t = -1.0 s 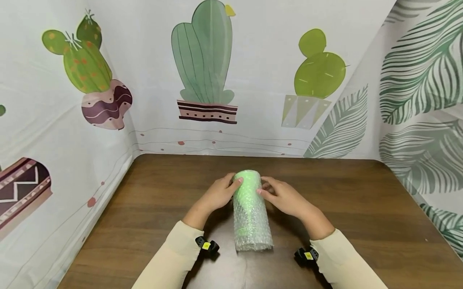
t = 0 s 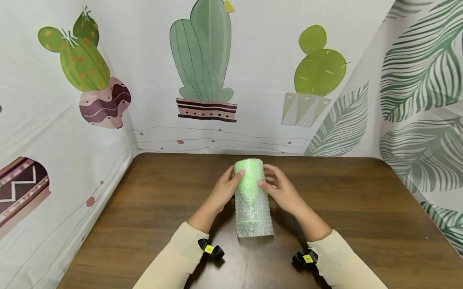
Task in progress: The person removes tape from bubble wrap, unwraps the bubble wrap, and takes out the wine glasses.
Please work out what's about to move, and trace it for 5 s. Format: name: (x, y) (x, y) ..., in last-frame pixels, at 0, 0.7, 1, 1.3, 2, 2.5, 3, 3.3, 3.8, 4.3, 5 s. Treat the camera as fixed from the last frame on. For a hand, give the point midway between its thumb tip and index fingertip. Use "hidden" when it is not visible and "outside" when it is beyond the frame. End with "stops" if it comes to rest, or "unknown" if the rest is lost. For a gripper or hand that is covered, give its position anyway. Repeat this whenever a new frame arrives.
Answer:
left hand: (240, 168) (241, 167) (242, 167) (241, 166) (244, 166) (248, 170) (245, 167) (245, 167) (252, 174) stops
right hand: (263, 174) (264, 176) (264, 177) (264, 175) (268, 172) (272, 173) (272, 175) (272, 176) (273, 178) (274, 180) (276, 181)

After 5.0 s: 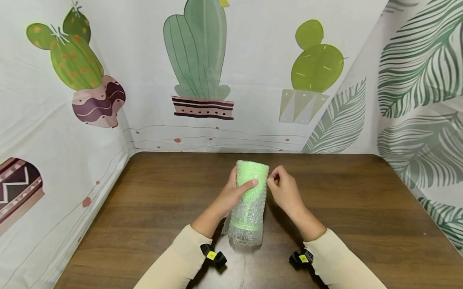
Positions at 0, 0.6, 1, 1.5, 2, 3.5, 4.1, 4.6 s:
bubble-wrapped green wine glass: (249, 203) (249, 204) (247, 203) (244, 200) (239, 197) (242, 198) stops
left hand: (249, 171) (250, 171) (248, 171) (243, 169) (239, 166) (242, 167) stops

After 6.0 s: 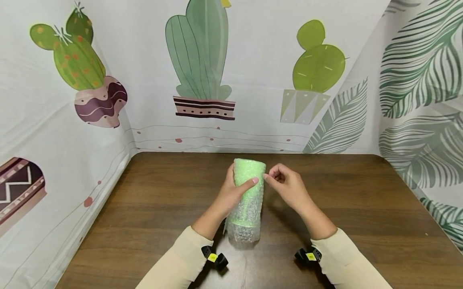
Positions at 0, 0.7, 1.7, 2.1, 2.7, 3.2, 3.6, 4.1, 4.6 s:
left hand: (248, 169) (247, 170) (242, 165) stops
right hand: (268, 178) (268, 177) (269, 172) (269, 168) stops

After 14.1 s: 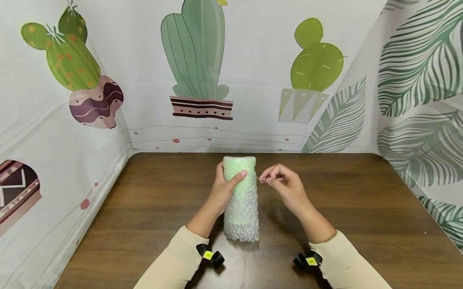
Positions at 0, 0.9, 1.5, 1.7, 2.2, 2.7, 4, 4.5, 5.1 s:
right hand: (272, 181) (275, 177) (273, 171) (273, 170) (267, 172) stops

